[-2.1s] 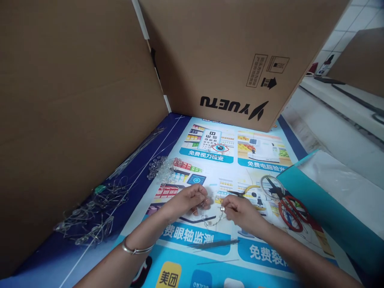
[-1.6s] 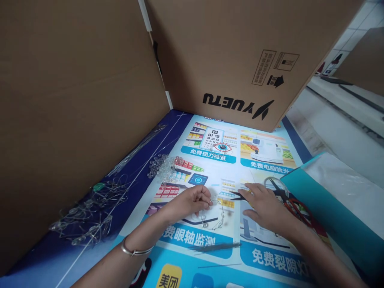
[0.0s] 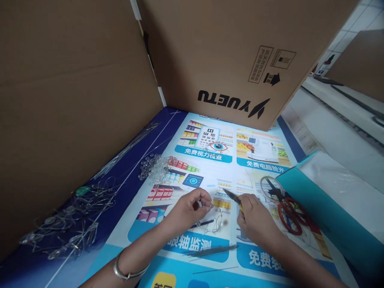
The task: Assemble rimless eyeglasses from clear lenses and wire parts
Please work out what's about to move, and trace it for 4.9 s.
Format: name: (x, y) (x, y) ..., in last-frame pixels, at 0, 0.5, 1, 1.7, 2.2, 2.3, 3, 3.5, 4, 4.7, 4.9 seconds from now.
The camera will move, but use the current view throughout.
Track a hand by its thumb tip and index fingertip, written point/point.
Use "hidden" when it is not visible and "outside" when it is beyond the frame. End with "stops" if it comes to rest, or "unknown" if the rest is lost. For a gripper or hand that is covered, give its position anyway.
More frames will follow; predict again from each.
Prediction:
yellow-handled pliers: (241, 202) (236, 214) (236, 214) (236, 216) (236, 216) (236, 216) (233, 217) (235, 214) stops
right hand: (243, 212)/(238, 199) (237, 223)/(233, 209) (236, 222)/(234, 211) (236, 222)/(233, 211) (235, 224)/(231, 212) (235, 224)/(232, 212) (233, 225)/(228, 212) (235, 220)/(231, 208) stops

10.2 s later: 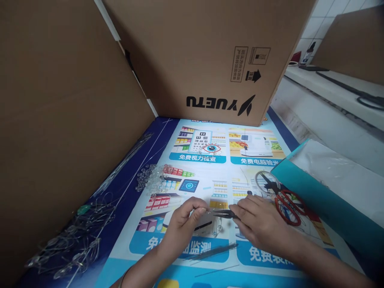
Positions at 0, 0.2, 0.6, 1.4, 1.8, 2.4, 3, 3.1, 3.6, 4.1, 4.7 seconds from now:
thin wire loop with clear beads: (214, 222) (216, 219) (210, 226) (210, 226) (209, 220) (203, 210) (201, 205) (201, 204) (200, 206) (200, 210) (201, 213)
yellow-handled pliers: (233, 214) (240, 206) (234, 218) (229, 223) (233, 213) (223, 205) (221, 204) (221, 204) (221, 205) (221, 206) (224, 207)
left hand: (203, 208)/(206, 210) (202, 212)/(207, 213) (203, 213)/(208, 214) (205, 213)/(210, 215) (200, 215)/(206, 215) (191, 208)/(198, 205) (192, 207)/(199, 204) (192, 208)/(199, 204) (191, 210)/(199, 208) (190, 211)/(199, 206) (193, 208)/(198, 208)
right hand: (238, 221)/(230, 210) (242, 215)/(235, 202) (236, 225)/(229, 211) (238, 229)/(225, 218) (236, 216)/(229, 206) (224, 209)/(219, 201) (223, 208)/(218, 201) (223, 209)/(218, 201) (223, 211)/(218, 202) (223, 211)/(217, 204) (225, 211)/(218, 207)

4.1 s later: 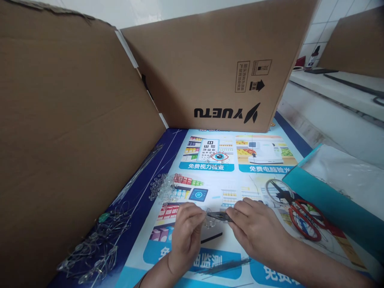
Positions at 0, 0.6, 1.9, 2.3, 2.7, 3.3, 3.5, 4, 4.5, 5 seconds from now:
thin wire loop with clear beads: (209, 221) (210, 225) (216, 222) (219, 228) (222, 230) (227, 233) (229, 237) (229, 239) (221, 236) (221, 230)
yellow-handled pliers: (230, 218) (233, 218) (235, 206) (226, 213) (227, 212) (227, 209) (226, 209) (224, 211) (231, 211) (239, 222)
left hand: (200, 221)/(208, 217) (202, 218)/(207, 219) (207, 212)/(210, 216) (210, 216)/(214, 218) (213, 218)/(213, 222) (221, 222)/(215, 224) (222, 222)/(216, 221) (220, 226)/(217, 231) (216, 220)/(216, 223) (211, 217)/(213, 223)
right hand: (232, 222)/(226, 215) (234, 223)/(227, 217) (230, 211)/(227, 212) (221, 226)/(219, 219) (221, 224)/(219, 217) (223, 218)/(222, 211) (223, 218)/(221, 212) (221, 221)/(221, 216) (227, 218)/(226, 215) (238, 231)/(232, 220)

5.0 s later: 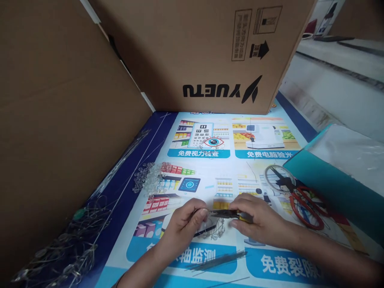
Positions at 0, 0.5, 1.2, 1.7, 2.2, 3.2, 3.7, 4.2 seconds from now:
thin wire loop with clear beads: (214, 225) (211, 216) (215, 230) (215, 243) stops
yellow-handled pliers: (235, 214) (236, 209) (237, 215) (236, 221) (237, 223) (235, 228) stops
left hand: (203, 212)/(205, 218) (199, 209)/(205, 209) (203, 213)/(207, 220) (206, 224)/(209, 233) (209, 222)/(211, 231) (209, 230)/(213, 234) stops
right hand: (234, 225)/(227, 212) (235, 218)/(230, 209) (236, 225)/(230, 215) (238, 232)/(230, 224) (237, 234)/(230, 225) (235, 234)/(226, 227) stops

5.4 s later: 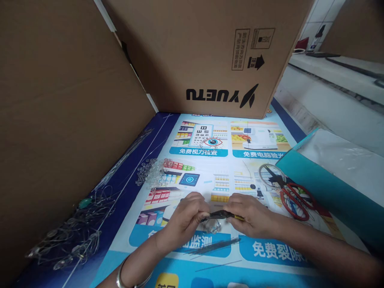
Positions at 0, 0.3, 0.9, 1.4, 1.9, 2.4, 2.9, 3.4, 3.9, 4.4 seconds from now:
thin wire loop with clear beads: (212, 224) (212, 224) (213, 225) (212, 225) (210, 213) (214, 212) (216, 213) (214, 218) (212, 219) (211, 220)
yellow-handled pliers: (230, 214) (230, 214) (230, 213) (230, 214) (232, 202) (231, 202) (231, 201) (230, 202) stops
left hand: (207, 214)/(211, 217) (207, 215)/(210, 217) (206, 212)/(208, 216) (206, 211)/(208, 217) (201, 197)/(202, 204) (204, 197)/(204, 203) (204, 196)/(204, 203) (206, 196)/(205, 203) (208, 198)/(205, 201) (206, 201)/(205, 203)
right hand: (230, 219)/(222, 215) (230, 220)/(222, 216) (230, 219)/(223, 215) (230, 218)/(224, 216) (232, 205)/(227, 197) (236, 203)/(225, 196) (235, 203)/(226, 195) (230, 205)/(225, 197) stops

